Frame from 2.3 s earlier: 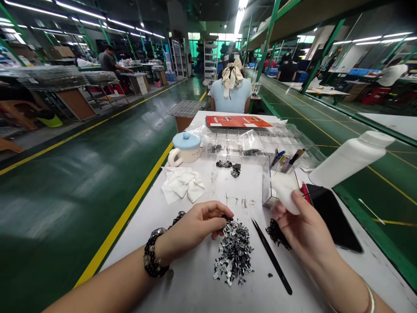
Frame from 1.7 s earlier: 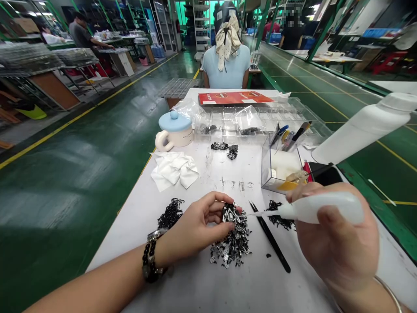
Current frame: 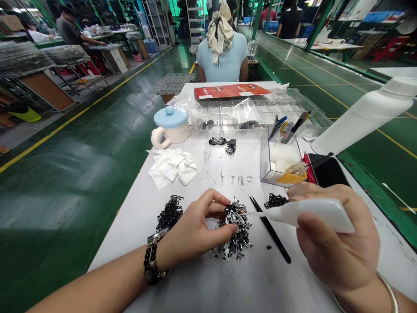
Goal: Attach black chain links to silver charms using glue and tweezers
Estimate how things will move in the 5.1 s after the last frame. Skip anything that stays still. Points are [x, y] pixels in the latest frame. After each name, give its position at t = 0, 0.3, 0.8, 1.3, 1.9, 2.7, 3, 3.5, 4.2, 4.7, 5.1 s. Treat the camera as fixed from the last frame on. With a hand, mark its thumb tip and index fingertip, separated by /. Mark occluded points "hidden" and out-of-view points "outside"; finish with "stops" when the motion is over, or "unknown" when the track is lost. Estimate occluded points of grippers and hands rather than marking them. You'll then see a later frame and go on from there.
small white glue bottle: [309, 213] [315, 213] [311, 214] [315, 213] [233, 167] stops
black and silver charm assembly: [231, 215] [231, 215] [232, 215] [232, 215] [223, 206] [223, 202] [223, 203] [237, 234] [239, 228] stops
left hand: [237, 227]/[228, 210] [238, 228]/[229, 209] [238, 227]/[229, 210] [238, 228]/[229, 209] [230, 218]/[223, 199] [230, 212]/[224, 195] [230, 212]/[223, 196] [243, 255]/[239, 222] [244, 244]/[242, 218] stops
right hand: [297, 213]/[303, 205] [306, 216]/[309, 208] [304, 215]/[306, 209] [308, 215]/[311, 210] [233, 170]/[236, 159] [249, 245]/[254, 246] [252, 239]/[252, 243] [254, 218]/[259, 226] [257, 222]/[249, 218] [254, 221]/[258, 227] [251, 220]/[259, 226]

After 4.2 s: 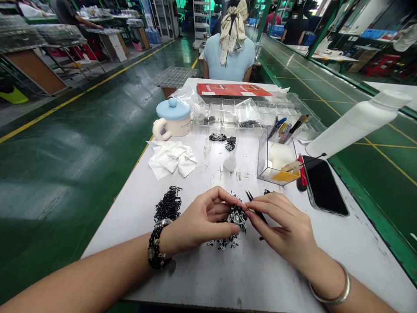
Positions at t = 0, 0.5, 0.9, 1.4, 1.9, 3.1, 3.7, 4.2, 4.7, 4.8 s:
tiny black and silver piece: [245, 207] [247, 209] [247, 211] [251, 211] [256, 211] [244, 215] [245, 217] hidden hidden hidden
left hand: [242, 230]/[240, 208] [240, 230]/[239, 205] [240, 229]/[238, 206] [240, 214]/[236, 201] [237, 228]/[237, 209] [245, 232]/[240, 210] stops
right hand: [253, 212]/[246, 208] [250, 212]/[254, 216] [248, 210]/[255, 216] [256, 210]/[248, 208] [260, 217]/[255, 213] [249, 217]/[252, 225] [251, 220]/[247, 222] [251, 221]/[248, 224] [251, 223]/[249, 230] [251, 224]/[249, 232]

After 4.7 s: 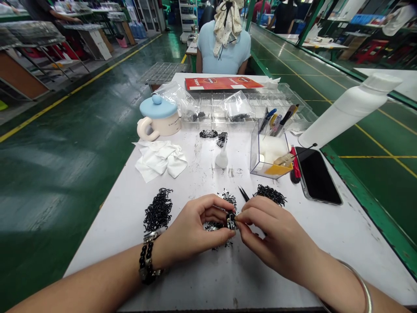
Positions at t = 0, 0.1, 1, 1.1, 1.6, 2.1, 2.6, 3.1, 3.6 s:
black and silver charm assembly: [231, 221] [232, 222] [233, 220] [232, 220] [231, 222] [229, 218] [227, 208] [226, 202] [225, 203]
left hand: [236, 234]/[234, 211] [236, 235]/[236, 212] [238, 239]/[230, 215] [238, 239]/[230, 215] [236, 238]/[230, 214] [233, 233]/[230, 210] [227, 219]/[232, 196] [228, 211]/[225, 194] [226, 210]/[225, 196]
right hand: [242, 223]/[240, 230] [242, 224]/[241, 232] [237, 222]/[239, 223] [237, 222]/[240, 224] [237, 222]/[237, 228] [246, 228]/[234, 223] [246, 230]/[232, 214] [229, 238]/[228, 211] [237, 237]/[224, 213]

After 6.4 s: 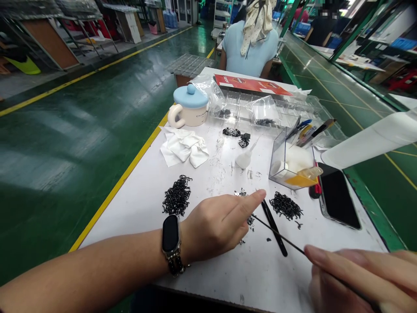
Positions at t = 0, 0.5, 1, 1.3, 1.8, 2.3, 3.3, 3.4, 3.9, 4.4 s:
black and silver charm assembly: hidden hidden [249, 210] [251, 212] [255, 219] [258, 221] [263, 212] [263, 212] [261, 219] [266, 307]
left hand: [242, 215]/[268, 194] [244, 209]/[243, 182] [249, 210]/[249, 194] [251, 213]/[251, 197] [256, 219]/[253, 201] [259, 218]/[252, 203] [261, 215]/[255, 198] [260, 211]/[252, 201] [262, 225]/[250, 205] outside

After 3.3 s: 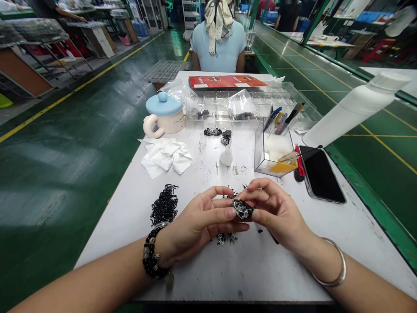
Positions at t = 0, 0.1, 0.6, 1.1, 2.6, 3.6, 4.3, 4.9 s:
black and silver charm assembly: [242, 209] [242, 208] [240, 216] [253, 302] [240, 222] [243, 237] [244, 247] [246, 256]
left hand: [238, 212]/[234, 196] [236, 209]/[231, 199] [240, 222]/[230, 204] outside [241, 229]/[242, 208] [240, 252]/[245, 226] [240, 264]/[245, 234] [240, 276]/[245, 248]
right hand: [250, 213]/[253, 190] [248, 213]/[249, 191] [251, 182]/[248, 177] [178, 188]/[175, 188] [253, 218]/[248, 224] [247, 230]/[253, 229] [253, 241]/[257, 243] [250, 258]/[241, 244]

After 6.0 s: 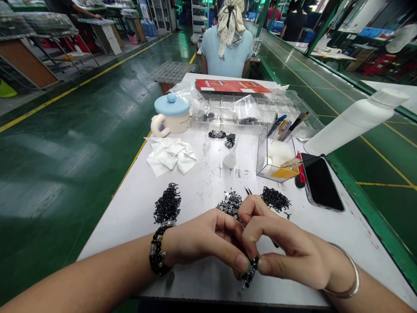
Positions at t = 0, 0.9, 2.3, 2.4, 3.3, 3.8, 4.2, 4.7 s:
black and silver charm assembly: [250, 271] [248, 273] [239, 217] [239, 215] [237, 209] [238, 206] [238, 206] [242, 209]
small black link: hidden hidden hidden hidden [252, 217] [254, 217] [256, 208] [251, 211]
left hand: [250, 277]/[257, 258] [248, 286]/[251, 260] [236, 213]/[241, 212] [235, 211]/[241, 210] [234, 206]/[241, 204] [236, 206]/[240, 202] [237, 205]/[239, 202] [242, 210]/[245, 200]
right hand: [256, 272]/[255, 265] [257, 282]/[249, 265] [294, 216]/[291, 223] [295, 218]/[287, 219] [255, 218]/[256, 216] [255, 220]/[261, 221] [263, 209]/[261, 213] [254, 208]/[255, 217]

